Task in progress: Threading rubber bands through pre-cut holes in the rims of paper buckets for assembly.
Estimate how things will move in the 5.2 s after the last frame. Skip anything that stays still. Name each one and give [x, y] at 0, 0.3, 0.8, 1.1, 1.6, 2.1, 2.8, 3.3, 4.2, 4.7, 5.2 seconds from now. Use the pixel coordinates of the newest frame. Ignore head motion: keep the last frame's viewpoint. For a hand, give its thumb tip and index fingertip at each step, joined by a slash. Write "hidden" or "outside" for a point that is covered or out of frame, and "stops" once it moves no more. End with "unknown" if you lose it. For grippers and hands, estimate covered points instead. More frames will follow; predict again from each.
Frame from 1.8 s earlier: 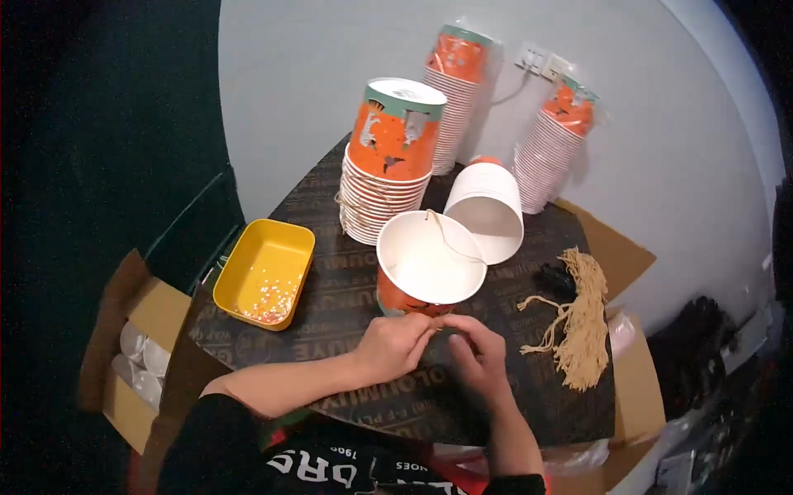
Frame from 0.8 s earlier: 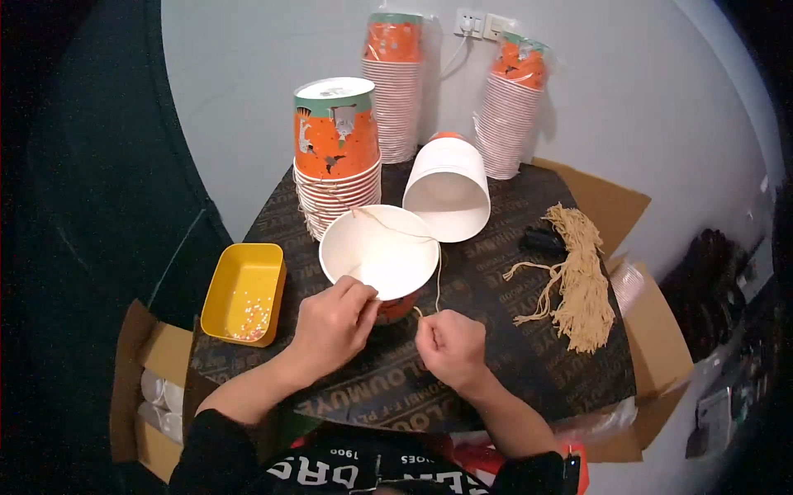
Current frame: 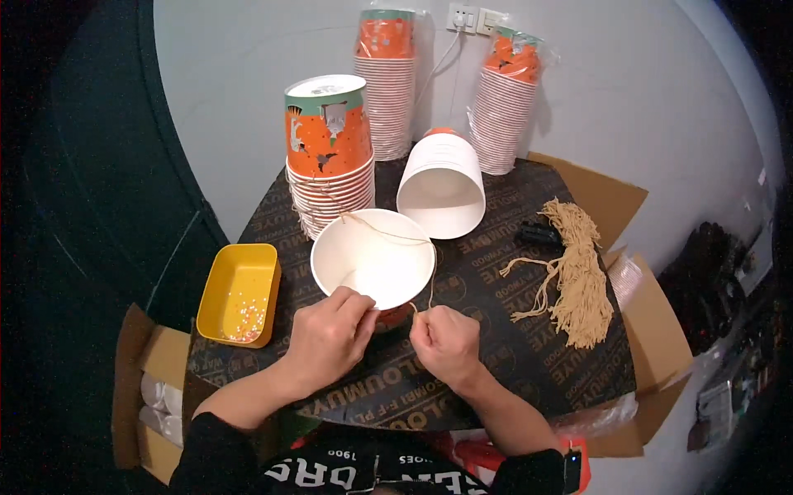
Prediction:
orange printed paper bucket: [374, 266] [375, 267] [375, 269] [376, 271] [371, 271] [369, 273] [368, 273] [370, 278] [371, 291] stops
tan twine string: [425, 244] [426, 244] [428, 245] [427, 247] [417, 247] [418, 247] [423, 249] [437, 276] [429, 298] [424, 313] [419, 308]
right hand: [418, 319]/[428, 329] [418, 317]/[428, 329] [417, 319]/[427, 330] [416, 318]/[426, 329] [412, 317]/[419, 319] [412, 317]/[417, 316] [418, 315]/[417, 312] [445, 305]/[444, 292] [436, 307]/[437, 296] [429, 316]/[435, 313] [430, 310]/[431, 301]

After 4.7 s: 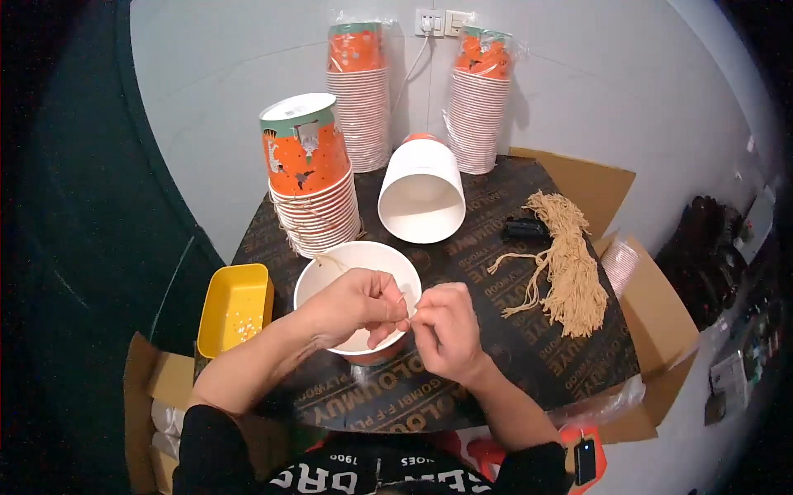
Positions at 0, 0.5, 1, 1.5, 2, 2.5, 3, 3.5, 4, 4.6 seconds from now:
orange printed paper bucket: [358, 299] [353, 301] [357, 291] [359, 288] [355, 289] [344, 284] [350, 281] [341, 279] [349, 278] [352, 279]
tan twine string: [409, 317] [404, 312] [402, 310] [403, 306] [397, 309] [386, 304] stops
left hand: [403, 311]/[397, 312] [400, 324]/[395, 317] [395, 316]/[388, 308] [397, 318]/[389, 312] [391, 306]/[380, 308] [378, 292]/[366, 294] [372, 286]/[363, 289] [373, 284]/[365, 286] [386, 295]/[378, 295] [380, 290]/[375, 287]
right hand: [415, 319]/[419, 315] [415, 313]/[415, 304] [410, 313]/[409, 303] [410, 313]/[410, 307] [411, 310]/[415, 311] [422, 298]/[415, 301] [402, 316]/[403, 316] [400, 313]/[400, 298] [397, 308]/[394, 308] [407, 309]/[409, 303]

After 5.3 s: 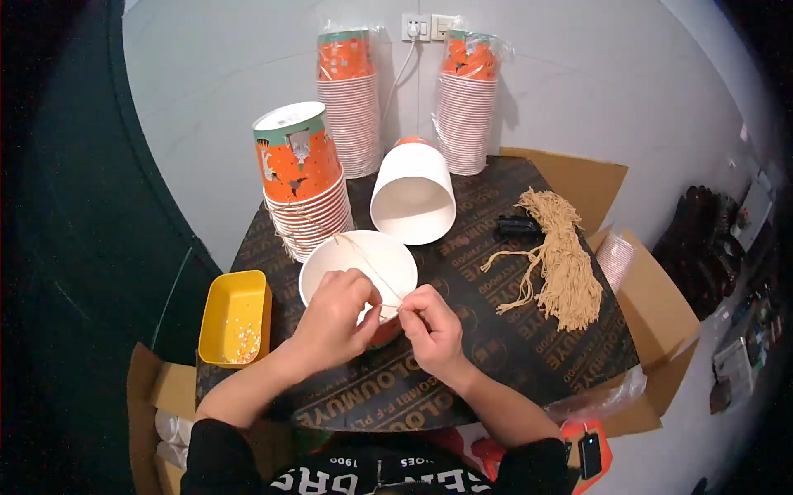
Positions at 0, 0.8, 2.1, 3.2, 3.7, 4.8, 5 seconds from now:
orange printed paper bucket: [359, 282] [360, 281] [358, 282] [368, 282] [364, 278] [203, 191] [215, 145]
tan twine string: [380, 277] [378, 277] [374, 278] [390, 269] [383, 268] [256, 194] [241, 185]
left hand: [374, 309]/[370, 303] [384, 326]/[380, 321] [379, 328]/[383, 315] [366, 327]/[368, 326] [320, 292]/[309, 305] [192, 171]/[193, 168] [219, 123]/[219, 122]
right hand: [400, 314]/[403, 310] [397, 317]/[400, 313] [396, 318]/[396, 317] [416, 308]/[419, 308] [397, 323]/[401, 324] [409, 308]/[403, 302] [406, 312]/[401, 306]

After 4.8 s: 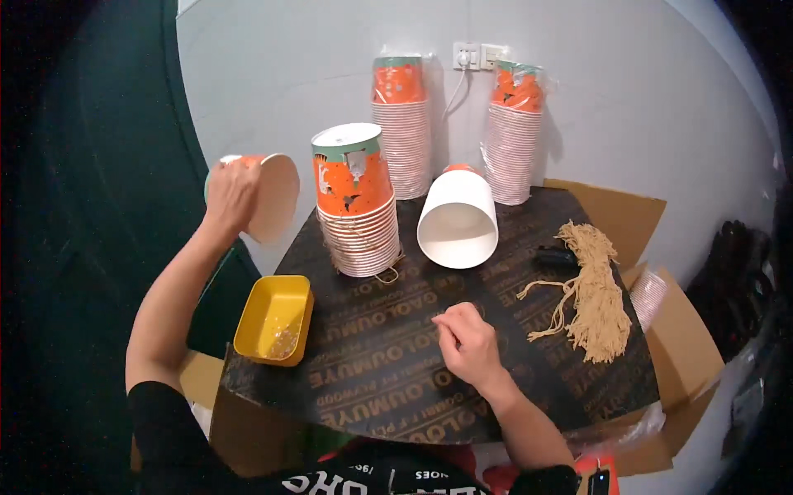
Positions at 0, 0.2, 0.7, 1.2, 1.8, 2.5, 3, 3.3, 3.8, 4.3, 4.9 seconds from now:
orange printed paper bucket: [258, 196] [273, 154] [318, 124] [333, 130] [346, 145] [347, 175] [356, 179] stops
tan twine string: [310, 205] [295, 194] hidden hidden [350, 188] hidden hidden hidden hidden hidden hidden
orange printed paper bucket: [457, 234] [457, 234] [457, 234] [457, 234] [457, 234] [457, 234] [464, 236] [458, 237] [458, 236] [450, 243] [414, 282]
left hand: [249, 175]/[251, 173] [279, 134]/[278, 133] [367, 137]/[361, 138] [377, 159]/[370, 157] [365, 113]/[354, 104] [400, 174]/[400, 161] [448, 205]/[452, 200] [442, 211]/[445, 206] [431, 213]/[436, 204] [397, 216]/[395, 212] [359, 277]/[364, 250]
right hand: [445, 326]/[440, 320] [441, 329]/[438, 323] [437, 335]/[433, 329] [434, 334]/[430, 330] [431, 338]/[426, 333] [428, 340]/[424, 335] [425, 345]/[423, 339] [424, 346]/[421, 339] [422, 344]/[422, 340] [457, 325]/[451, 324] [564, 275]/[557, 276]

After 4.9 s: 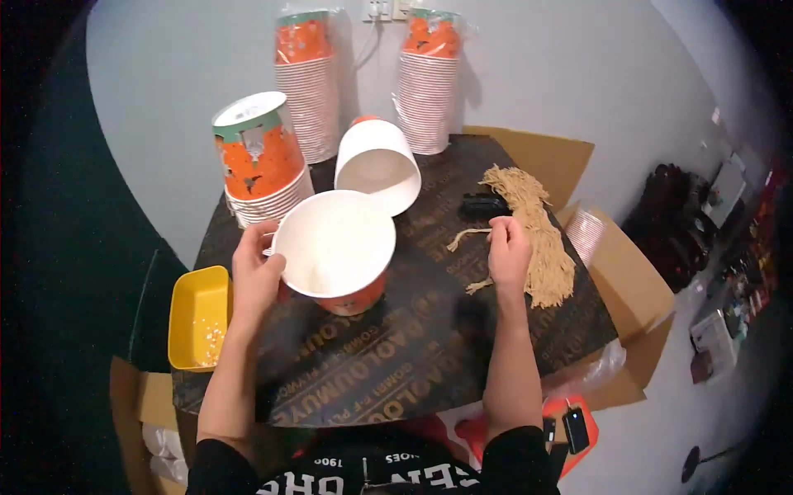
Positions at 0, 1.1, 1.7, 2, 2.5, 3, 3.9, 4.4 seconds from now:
tan twine string: [471, 231] [478, 234] [469, 251] [460, 272] [486, 251] [488, 249] [475, 256] [427, 310]
left hand: [276, 256]/[277, 225] [276, 274]/[270, 260] [281, 282]/[278, 269] [280, 285]/[280, 274] [291, 294]/[290, 283] [293, 294]/[292, 283] stops
right hand: [498, 222]/[491, 224] [473, 256]/[466, 252] [454, 281]/[438, 280] [460, 264]/[459, 266] [453, 281]/[452, 278] [442, 277]/[447, 279] [417, 297]/[421, 297] [323, 376]/[325, 372]

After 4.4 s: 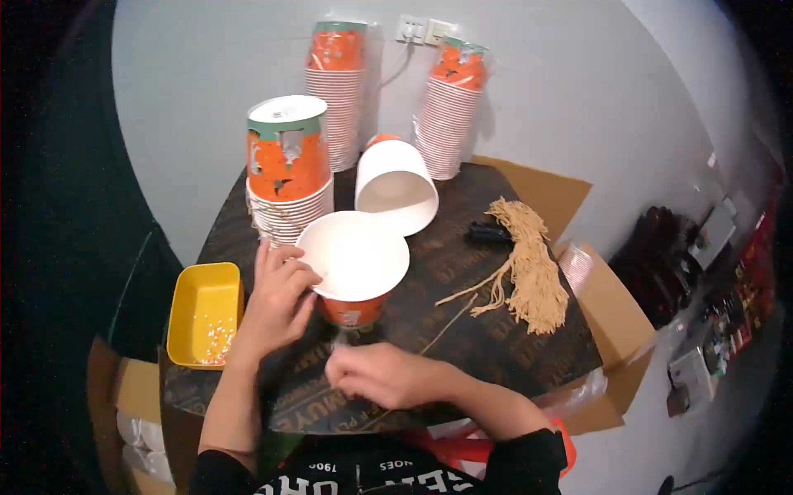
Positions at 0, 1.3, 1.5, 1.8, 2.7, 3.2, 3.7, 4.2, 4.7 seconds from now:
orange printed paper bucket: [352, 266] [331, 261] [331, 261] [331, 261] [333, 267] [334, 274] stops
tan twine string: [446, 327] [436, 337] [434, 339] [432, 342] [437, 336] stops
left hand: [309, 297]/[315, 285] [353, 319]/[347, 325] [353, 325]/[346, 328] [345, 333]/[341, 336] [326, 312]/[327, 303] [337, 321]/[337, 317] stops
right hand: [341, 384]/[342, 380] [365, 323]/[360, 323] [363, 329]/[360, 334] [359, 335]/[361, 336] [376, 323]/[382, 328] [374, 324]/[381, 330] unknown

